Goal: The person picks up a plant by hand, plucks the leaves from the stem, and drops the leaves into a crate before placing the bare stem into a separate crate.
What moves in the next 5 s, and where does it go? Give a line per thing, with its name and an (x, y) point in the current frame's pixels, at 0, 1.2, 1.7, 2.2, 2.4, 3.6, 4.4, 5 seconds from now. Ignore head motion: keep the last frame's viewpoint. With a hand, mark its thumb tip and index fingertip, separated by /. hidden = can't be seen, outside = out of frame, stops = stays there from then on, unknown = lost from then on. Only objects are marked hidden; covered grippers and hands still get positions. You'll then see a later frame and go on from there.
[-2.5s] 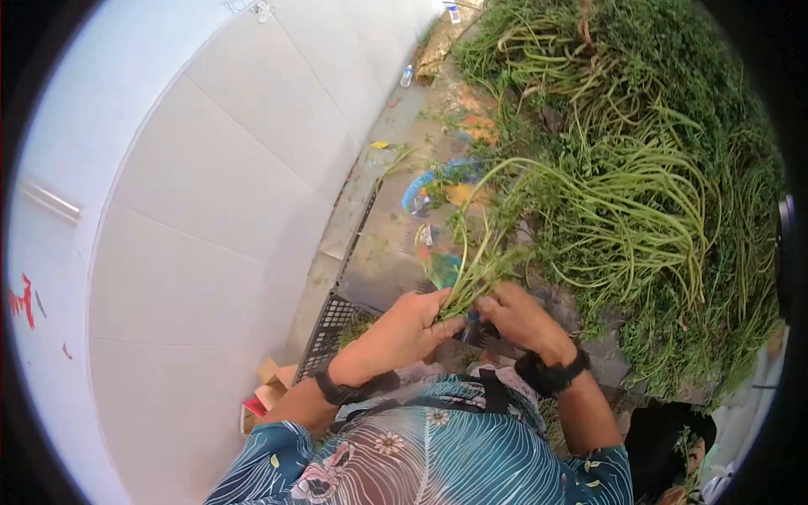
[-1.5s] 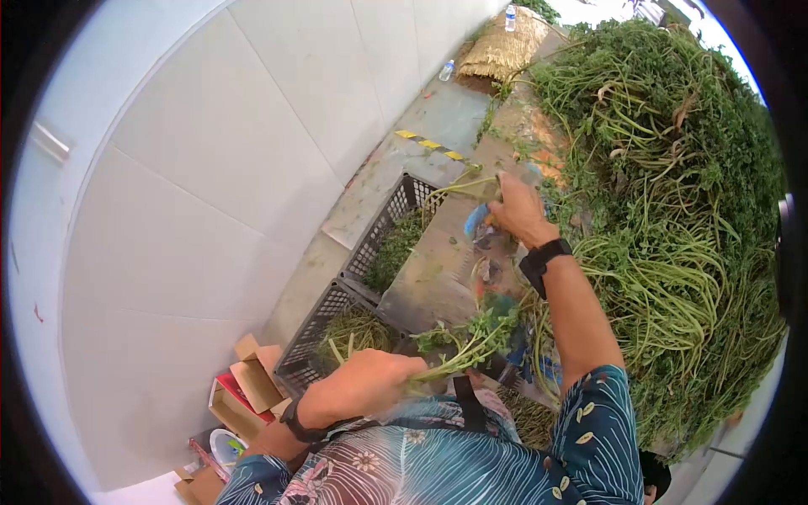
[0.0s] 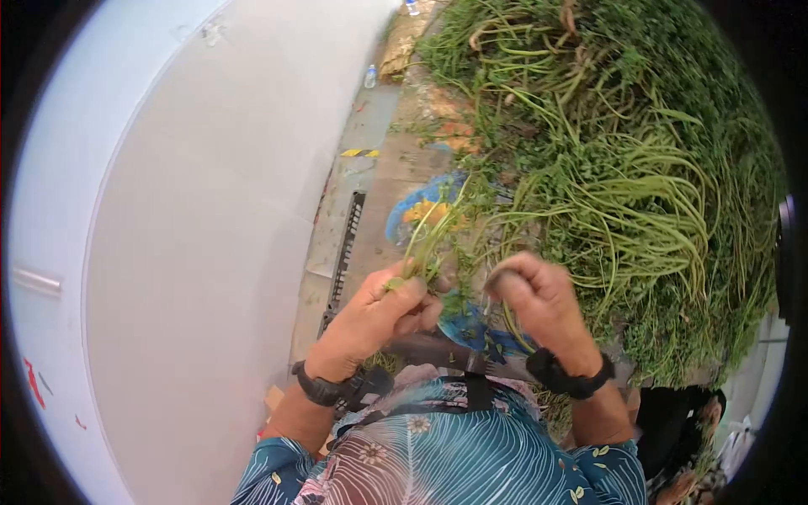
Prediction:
bunch of thin green plant stems: (424, 246) (451, 295) (454, 302) (452, 301) (448, 296) (467, 299) (476, 317) (470, 323)
left hand: (427, 280)/(442, 286) (439, 332)/(453, 279) (447, 337)/(451, 278) (446, 321)/(435, 253) (448, 328)/(437, 261) (447, 317)/(447, 306) (445, 334)/(452, 324) (437, 337)/(445, 326)
right hand: (501, 280)/(494, 278) (480, 322)/(480, 294) (469, 303)/(465, 301) (449, 330)/(444, 310) (461, 317)/(458, 310) (484, 314)/(478, 308) (514, 317)/(504, 308) (534, 316)/(531, 305)

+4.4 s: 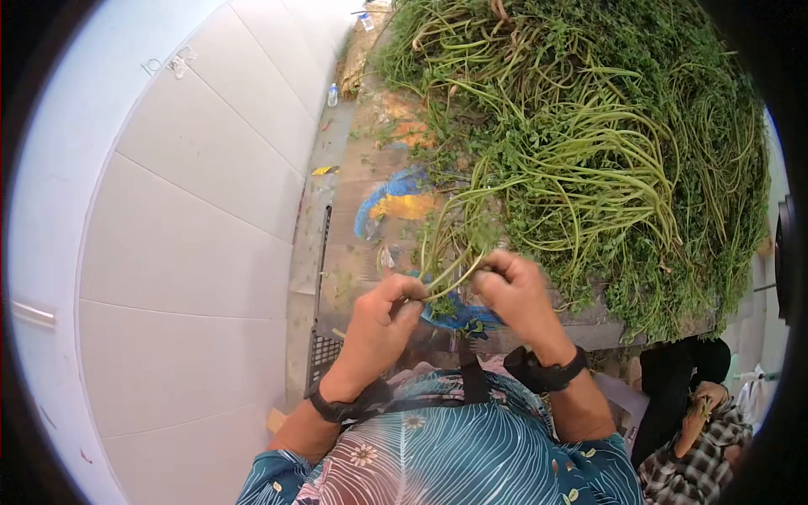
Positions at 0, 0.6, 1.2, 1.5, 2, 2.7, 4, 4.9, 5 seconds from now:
bunch of thin green plant stems: (442, 285) (436, 290) (428, 289) (399, 263) (358, 252) (386, 272) (352, 260) stops
handful of green leaves: hidden (516, 265) (518, 269) (520, 271) (491, 253) (461, 252) (498, 254) (466, 272) (467, 273)
left hand: (415, 306)/(419, 295) (408, 309)/(413, 297) (411, 320)/(416, 307) (386, 286)/(385, 271) (369, 260)/(373, 262) (388, 294)/(394, 289) (362, 271)/(366, 269) stops
right hand: (479, 280)/(470, 275) (498, 275)/(494, 265) (498, 285)/(492, 267) (503, 277)/(507, 272) (466, 251)/(457, 255) (446, 266)/(438, 254) (483, 250)/(472, 243) (441, 275)/(437, 266) (443, 275)/(439, 266)

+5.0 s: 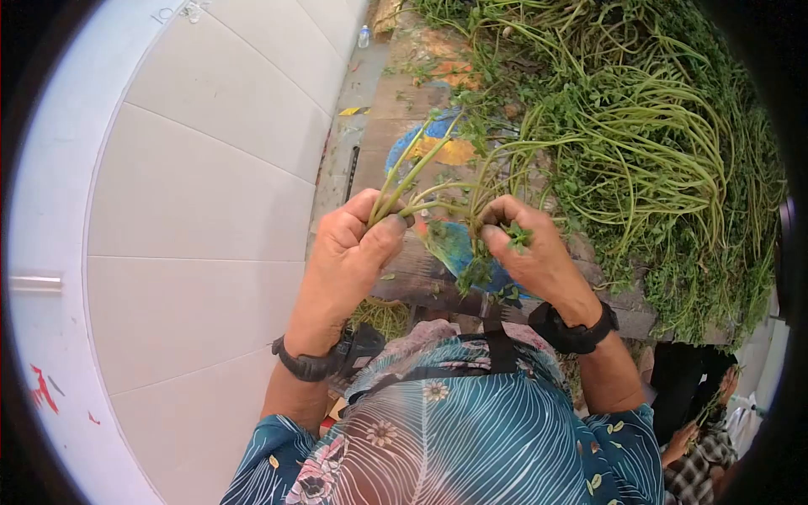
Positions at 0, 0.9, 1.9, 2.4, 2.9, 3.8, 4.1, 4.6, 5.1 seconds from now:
bunch of thin green plant stems: (389, 203) (356, 180) (394, 245) (424, 257) (413, 261) (416, 262) (403, 264) (422, 269) (374, 225)
handful of green leaves: (516, 235) (498, 237) (572, 194) (543, 202) (544, 236) (534, 244) (548, 248) (540, 250) (590, 226)
left hand: (402, 217)/(406, 219) (369, 191)/(376, 193) (393, 263)/(397, 273) (422, 284)/(422, 289) (415, 283)/(416, 288) (413, 284)/(417, 286) (395, 286)/(404, 288) (413, 289)/(422, 292) (367, 237)/(379, 244)
right hand: (489, 235)/(484, 223) (466, 254)/(461, 238) (532, 190)/(527, 163) (535, 187)/(534, 172) (518, 234)/(526, 213) (518, 237)/(511, 216) (543, 240)/(535, 224) (520, 233)/(506, 218) (597, 194)/(582, 183)

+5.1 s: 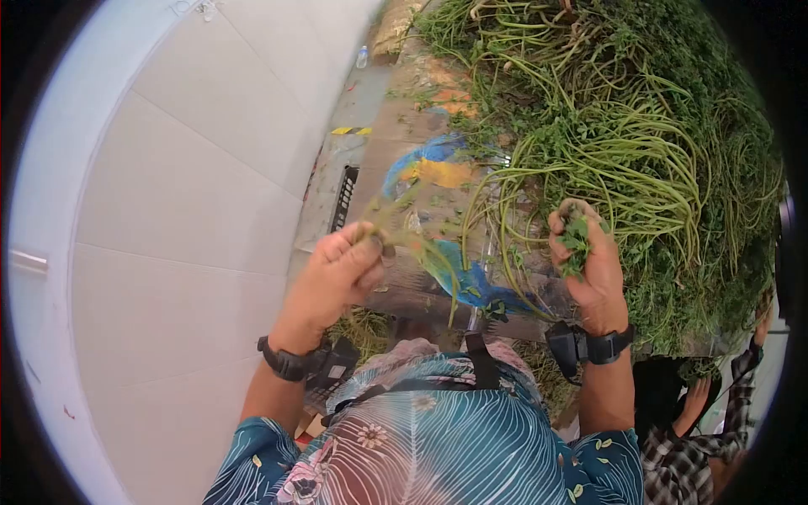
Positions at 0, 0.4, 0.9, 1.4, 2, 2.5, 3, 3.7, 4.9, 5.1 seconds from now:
bunch of thin green plant stems: (384, 234) (369, 188) (385, 194) (264, 260) (329, 332) hidden hidden hidden hidden hidden
handful of green leaves: (574, 242) (568, 293) (532, 327) (488, 328) (419, 315) (303, 191) hidden hidden hidden hidden
long thick-stemmed leafy plant: hidden hidden hidden hidden hidden hidden (497, 217) (493, 229) (379, 149) (423, 179)
slender curved leafy plant: hidden hidden hidden hidden hidden hidden hidden (508, 210) (382, 108) (437, 150)
left hand: (379, 243)/(388, 251) (370, 182)/(385, 187) (386, 189)/(401, 188) (264, 270)/(274, 266) (327, 350)/(321, 341) (315, 336)/(320, 331) (332, 270)/(341, 266) (497, 227)/(496, 227) (365, 142)/(377, 146) (421, 172)/(426, 181)
right hand: (582, 214)/(568, 205) (576, 263)/(562, 256) (537, 292)/(527, 288) (495, 292)/(484, 290) (406, 283)/(406, 284) (313, 180)/(320, 162) (486, 253)/(474, 251) (500, 258)/(498, 236) (587, 207)/(587, 194) (601, 250)/(602, 230)

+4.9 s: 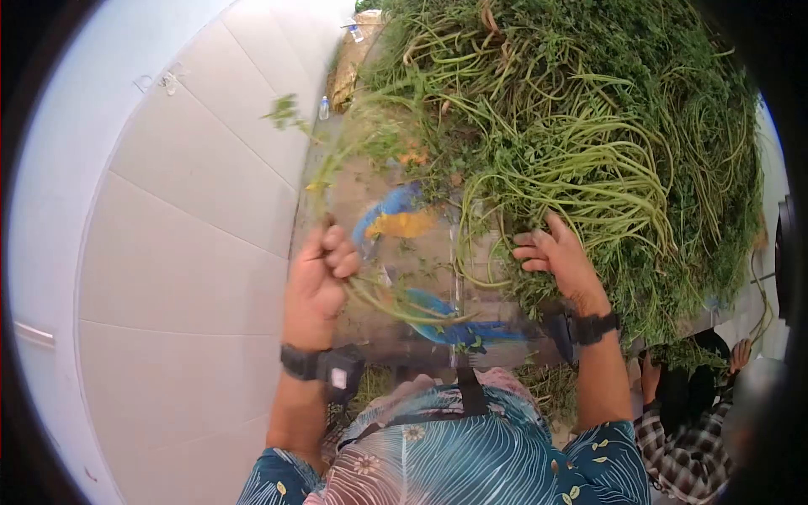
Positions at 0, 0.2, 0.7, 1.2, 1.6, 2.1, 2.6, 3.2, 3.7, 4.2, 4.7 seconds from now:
long thick-stemmed leafy plant: (328, 225) (376, 241) (449, 282) (518, 257) (554, 237) (654, 250) (731, 257) (513, 244) (448, 265) (452, 283) (462, 278)
slender curved leafy plant: (322, 189) (380, 212) (406, 229) (397, 249) (368, 229) (407, 227) (414, 219) (378, 248) stops
left hand: (316, 220)/(327, 222) (375, 233)/(380, 241) (420, 250)/(428, 245) (427, 265)/(430, 266) (369, 249)/(374, 252) (401, 256)/(394, 264) (420, 248)/(425, 241) (479, 301)/(475, 267) (421, 307)/(430, 322) (427, 312)/(430, 316) (442, 313)/(440, 319)
right hand: (539, 231)/(542, 215) (560, 269)/(561, 248) (496, 312)/(487, 293) (535, 275)/(523, 264) (568, 262)/(557, 244) (658, 274)/(645, 249) (727, 286)/(721, 255) (503, 276)/(506, 218) (500, 289)/(498, 240) (440, 309)/(431, 297) (457, 324)/(458, 304)

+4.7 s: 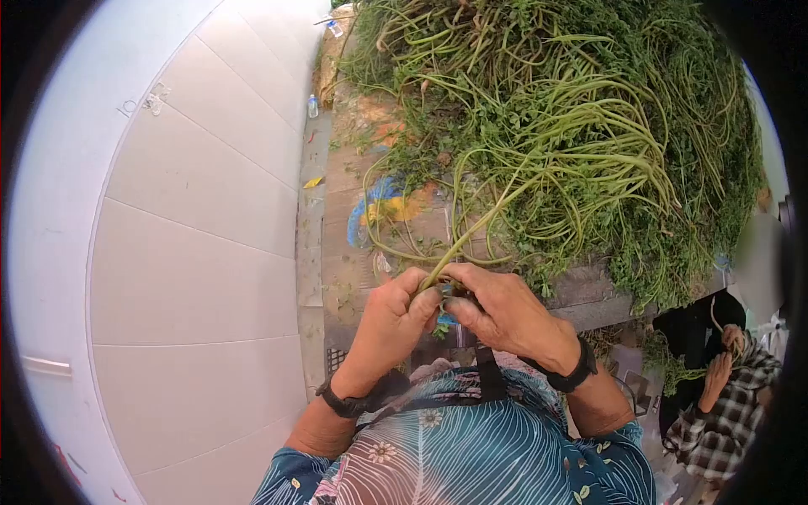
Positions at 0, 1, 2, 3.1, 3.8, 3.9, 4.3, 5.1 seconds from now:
long thick-stemmed leafy plant: (452, 252) (389, 221) (442, 265) (478, 313) (469, 300) (475, 304) (483, 317) (493, 303)
left hand: (437, 291)/(436, 298) (377, 249)/(383, 266) (412, 318)/(414, 318) (423, 358)/(426, 354) (457, 313)/(460, 333) (462, 317)/(463, 337) (461, 335)/(456, 355) (478, 317)/(470, 343)
right hand: (453, 301)/(452, 280) (449, 348)/(444, 337) (501, 286)/(494, 260) (546, 252)/(532, 241) (568, 296)/(555, 289) (587, 282)/(577, 267) (506, 319)/(493, 299) (530, 306)/(528, 290)

